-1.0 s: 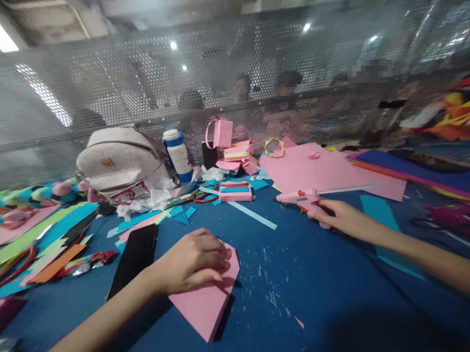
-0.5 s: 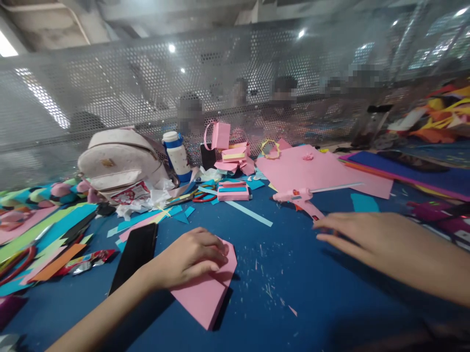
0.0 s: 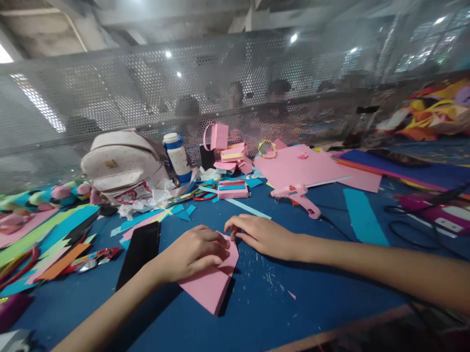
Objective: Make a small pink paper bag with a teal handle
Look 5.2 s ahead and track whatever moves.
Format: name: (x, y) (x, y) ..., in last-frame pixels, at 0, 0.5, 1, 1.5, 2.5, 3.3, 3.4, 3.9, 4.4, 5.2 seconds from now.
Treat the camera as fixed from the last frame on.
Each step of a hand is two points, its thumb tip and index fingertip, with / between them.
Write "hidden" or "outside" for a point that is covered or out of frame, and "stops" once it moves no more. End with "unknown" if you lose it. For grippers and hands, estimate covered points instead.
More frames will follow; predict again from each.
left hand: (224, 262)/(228, 264) (225, 262)/(227, 265) (225, 263)/(227, 265) (225, 263)/(228, 265) (224, 264)/(228, 263) (224, 264)/(228, 263) (224, 264)/(227, 264) (223, 263)/(226, 264) (223, 261)/(229, 262) (217, 236)/(223, 238)
right hand: (238, 233)/(227, 234) (235, 232)/(226, 234) (236, 233)/(228, 236) (236, 235)/(227, 238) (236, 241)/(229, 246) (237, 246)/(229, 249) (237, 246)/(229, 249) (238, 246)/(229, 253) (237, 238)/(232, 243) (237, 232)/(232, 237)

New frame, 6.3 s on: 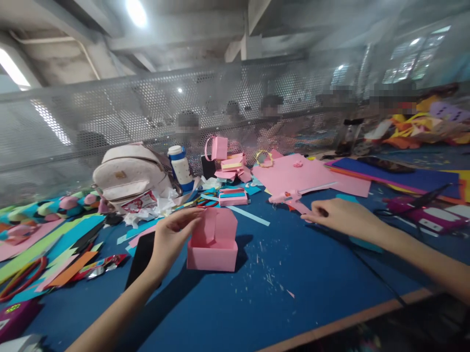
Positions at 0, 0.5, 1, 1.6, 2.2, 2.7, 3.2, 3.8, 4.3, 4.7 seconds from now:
pink paper bag: (213, 242) (213, 243) (204, 229) (206, 230) stops
pink hot glue gun: (293, 200) (293, 201) (285, 205) (250, 212) (247, 212) (245, 210) (246, 208) (252, 208) (260, 206) (265, 206)
left hand: (201, 219)/(202, 211) (203, 225)/(204, 226) (193, 225)/(202, 218) (199, 227)/(212, 222) (202, 227)/(201, 229) stops
right hand: (301, 217)/(322, 223) (285, 206)/(285, 202) (273, 222)/(271, 222) (243, 227)/(244, 226) (243, 227)/(236, 220) (242, 223)/(252, 230) (243, 222)/(255, 230) (248, 218)/(261, 229) (255, 221)/(267, 229) (259, 221)/(270, 228)

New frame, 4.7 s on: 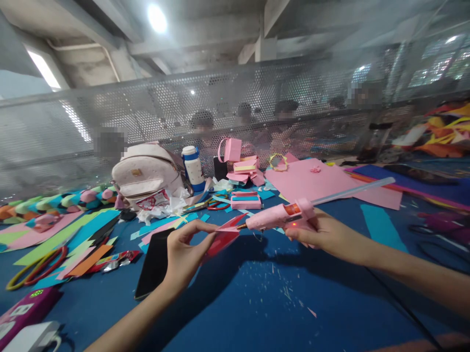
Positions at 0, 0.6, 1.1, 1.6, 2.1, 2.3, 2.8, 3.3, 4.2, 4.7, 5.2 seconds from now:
pink hot glue gun: (288, 214) (284, 210) (281, 209) (281, 207) (282, 205) (285, 199) (303, 202) (304, 214) stops
right hand: (282, 230)/(292, 238) (277, 226)/(285, 236) (274, 224)/(286, 236) (272, 222)/(284, 233) (274, 219)/(284, 231) (277, 209)/(284, 219) (294, 209)/(308, 218) (317, 257)/(313, 248) (236, 239)/(235, 229) (238, 235)/(237, 231) (239, 234)/(236, 232)

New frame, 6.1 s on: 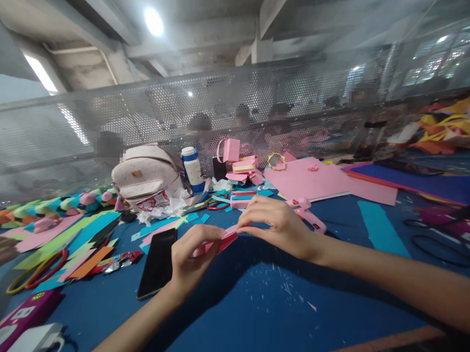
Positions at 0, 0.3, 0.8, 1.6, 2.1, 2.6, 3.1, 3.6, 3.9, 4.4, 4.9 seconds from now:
pink paper bag: (223, 239) (224, 239) (223, 241) (218, 248) (219, 251) (219, 249) (220, 246) (222, 242) (222, 240) stops
left hand: (219, 240)/(225, 240) (220, 240)/(226, 239) (222, 242)/(227, 241) (225, 246)/(229, 246) (227, 249)/(230, 249) (225, 248)/(229, 246) (224, 247)/(229, 245) (222, 243)/(226, 243) stops
right hand: (239, 230)/(240, 232) (238, 233)/(237, 232) (236, 238)/(230, 235) (235, 244)/(229, 240) (235, 244)/(231, 247) (237, 241)/(229, 240) (239, 238)/(231, 237) (241, 235)/(234, 232) (241, 233)/(237, 232) stops

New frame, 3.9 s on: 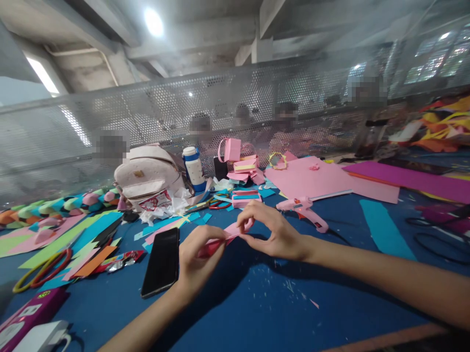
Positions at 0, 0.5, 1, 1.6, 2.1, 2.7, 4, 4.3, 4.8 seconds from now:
left hand: (224, 241)/(228, 242) (225, 240)/(229, 239) (226, 240)/(229, 239) (225, 241)/(230, 238) (225, 242)/(230, 239) (232, 246)/(239, 244) stops
right hand: (243, 231)/(240, 230) (241, 232)/(239, 229) (242, 231)/(240, 227) (241, 232)/(238, 228) (239, 233)/(239, 229) (238, 242)/(237, 240) (238, 240)/(239, 234) (239, 236)/(242, 222) (238, 237)/(240, 225)

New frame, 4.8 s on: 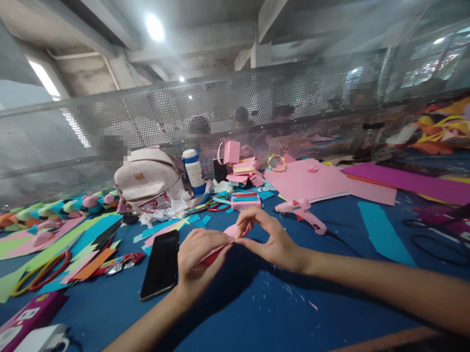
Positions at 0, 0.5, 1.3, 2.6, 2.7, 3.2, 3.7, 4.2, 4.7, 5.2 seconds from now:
right hand: (237, 239)/(238, 226) (237, 240)/(237, 230) (236, 236)/(233, 222) (237, 246)/(234, 240) (237, 245)/(233, 241) (238, 243)/(234, 241) (236, 246)/(234, 245) (237, 244)/(234, 245) (239, 244)/(235, 247) (238, 233)/(239, 231)

